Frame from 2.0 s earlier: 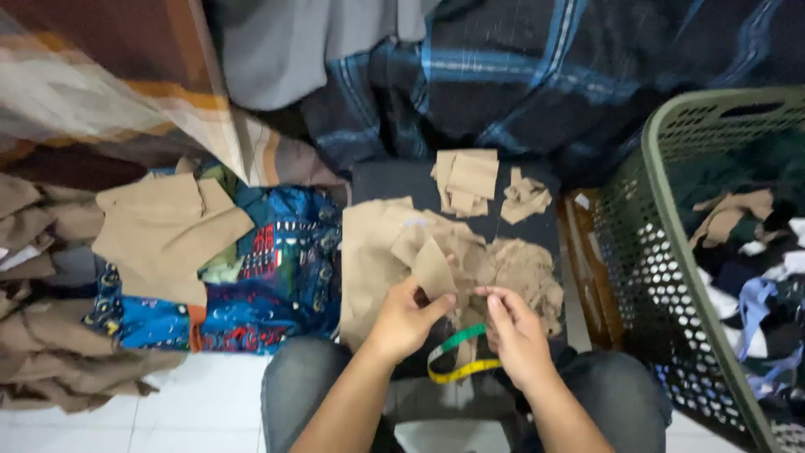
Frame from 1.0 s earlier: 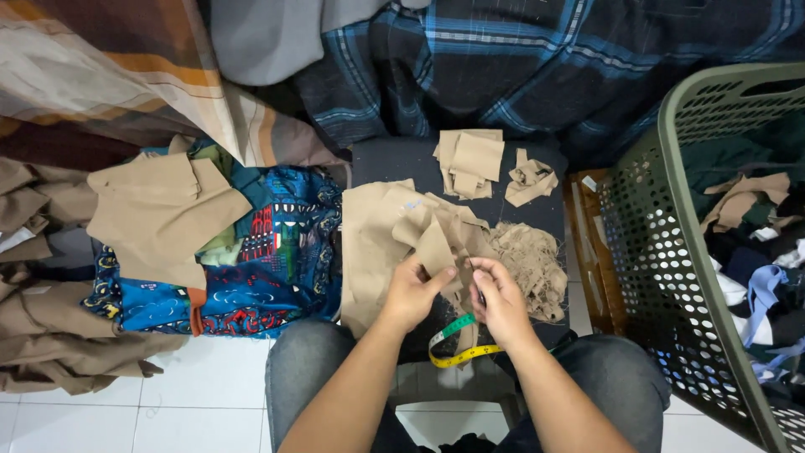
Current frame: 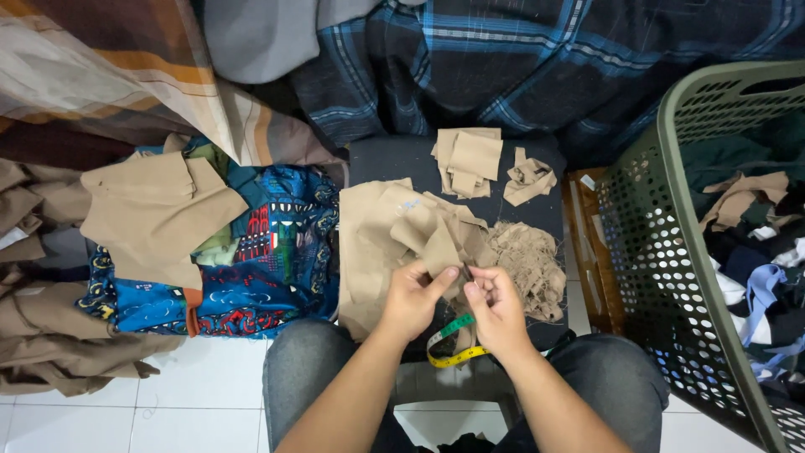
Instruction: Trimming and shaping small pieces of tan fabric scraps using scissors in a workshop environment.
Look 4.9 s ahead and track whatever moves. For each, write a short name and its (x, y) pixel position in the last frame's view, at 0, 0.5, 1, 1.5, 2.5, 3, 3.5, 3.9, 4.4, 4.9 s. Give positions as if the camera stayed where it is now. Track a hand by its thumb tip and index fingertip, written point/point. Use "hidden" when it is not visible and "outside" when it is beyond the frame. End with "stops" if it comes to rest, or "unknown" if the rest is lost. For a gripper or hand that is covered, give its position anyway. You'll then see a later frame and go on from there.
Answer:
tan fabric piece: (438, 248) (439, 272) (433, 297) (437, 297) (443, 252) (441, 259) (443, 258) (443, 258) (440, 259) (436, 259)
small dark thread snips: (470, 278) (483, 312) (479, 332) (481, 332) (490, 284) (487, 287) (487, 286) (487, 285) (490, 285) (475, 289)
left hand: (456, 269)/(455, 264) (450, 293)/(447, 294) (441, 320)/(440, 327) (450, 318)/(447, 315) (455, 274)/(454, 260) (453, 273)/(449, 258) (458, 278)/(454, 271) (457, 279)/(451, 264) (460, 279)/(453, 262) (454, 274)/(448, 262)
right hand: (470, 284)/(470, 269) (475, 310)/(470, 298) (466, 323)/(458, 322) (457, 326)/(457, 325) (464, 285)/(465, 278) (462, 289)/(465, 294) (460, 289)/(465, 294) (463, 289)/(467, 285) (463, 288)/(466, 284) (476, 281)/(461, 279)

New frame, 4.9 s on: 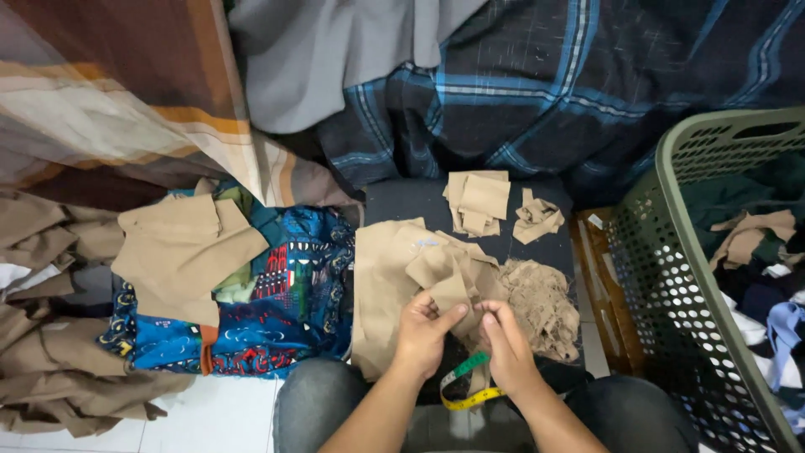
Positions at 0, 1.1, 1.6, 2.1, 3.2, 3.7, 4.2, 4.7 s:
right hand: (487, 314)/(472, 313) (478, 317)/(473, 319) (477, 312)/(472, 318) (479, 316)/(476, 312) (480, 322)/(476, 316) (477, 313)/(475, 325) (469, 314)/(471, 325) (481, 309)/(474, 299)

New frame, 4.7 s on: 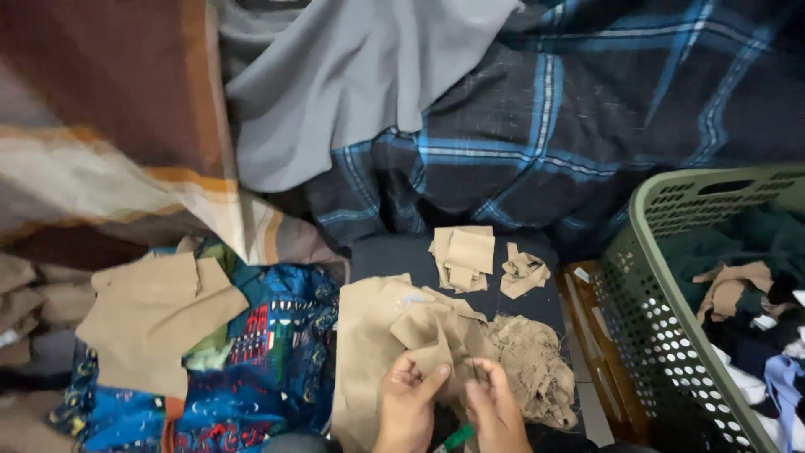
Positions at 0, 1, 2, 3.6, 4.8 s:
tan fabric piece: (431, 355) (437, 364) (438, 363) (436, 378) (436, 361)
right hand: (472, 374)/(464, 363) (463, 395)/(462, 386) (465, 390)/(460, 386) (462, 362)/(461, 355) (458, 389)/(464, 384)

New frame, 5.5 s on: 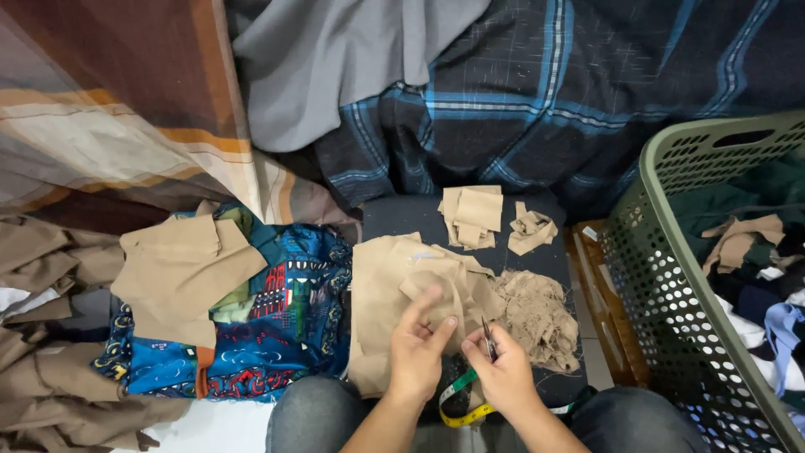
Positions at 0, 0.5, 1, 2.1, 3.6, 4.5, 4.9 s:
tan fabric piece: (444, 306) (443, 308) (445, 310) (446, 308) (450, 310) (447, 311) (455, 318)
small dark thread snips: (489, 342) (473, 335) (476, 336) (474, 336) (486, 339) (490, 348) (496, 332)
left hand: (454, 319)/(440, 290) (460, 321)/(450, 300) (457, 321)/(449, 301) (461, 323)/(450, 301) (465, 327)/(454, 305) (442, 310)/(406, 277) (472, 329)/(437, 282)
right hand: (466, 342)/(469, 347) (472, 342)/(467, 333) (472, 339)/(468, 329) (470, 339)/(468, 340) (467, 334)/(468, 337) (462, 359)/(465, 352) (469, 330)/(470, 319)

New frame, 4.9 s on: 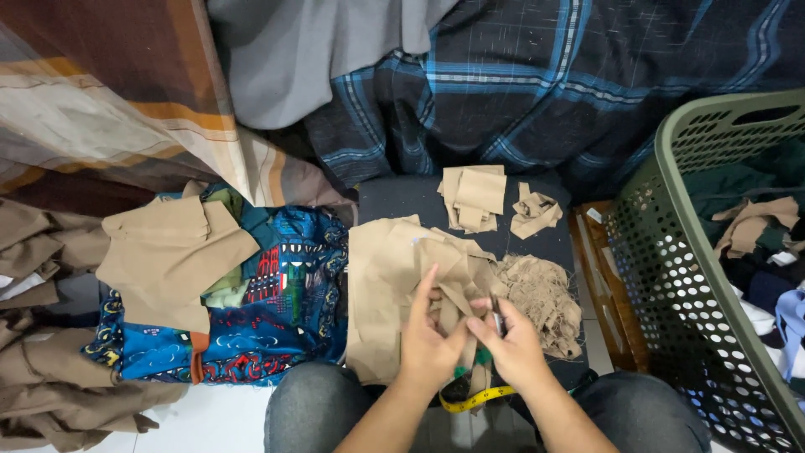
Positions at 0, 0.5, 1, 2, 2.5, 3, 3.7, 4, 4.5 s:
tan fabric piece: (455, 306) (470, 322) (444, 309) (435, 294) stops
small dark thread snips: (498, 320) (507, 302) (487, 322) (502, 317) (482, 325) stops
left hand: (473, 318)/(437, 268) (472, 316)/(427, 270) (416, 284)/(388, 257) (459, 308)/(446, 285) (460, 314)/(442, 294) (458, 313)/(442, 296) (459, 313)/(438, 290) (459, 313)/(447, 301) (460, 313)/(446, 297)
right hand: (470, 318)/(471, 306) (488, 311)/(484, 311) (460, 339)/(455, 317) (498, 308)/(487, 289) (474, 327)/(477, 318) (471, 328)/(475, 320) (471, 327)/(473, 319) (472, 327)/(475, 322) (477, 324)/(479, 321)

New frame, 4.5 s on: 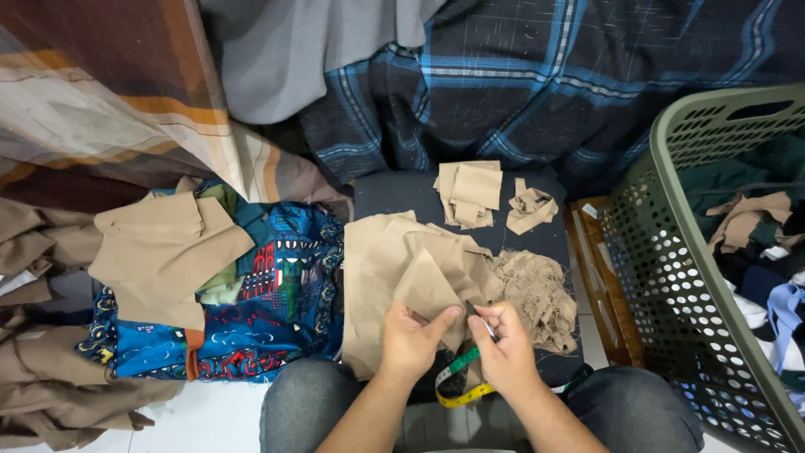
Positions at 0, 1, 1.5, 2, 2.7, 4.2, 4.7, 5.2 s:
tan fabric piece: (428, 287) (430, 290) (434, 292) (435, 292) (439, 294) (446, 299) stops
small dark thread snips: (481, 322) (479, 322) (480, 321) (480, 322) (488, 324) (507, 306) (502, 314) (502, 314)
left hand: (458, 309)/(444, 293) (454, 306)/(440, 288) (458, 306)/(447, 285) (457, 311)/(446, 297) (461, 312)/(452, 294) (469, 319)/(455, 287) (480, 334)/(468, 307) (482, 338)/(472, 317)

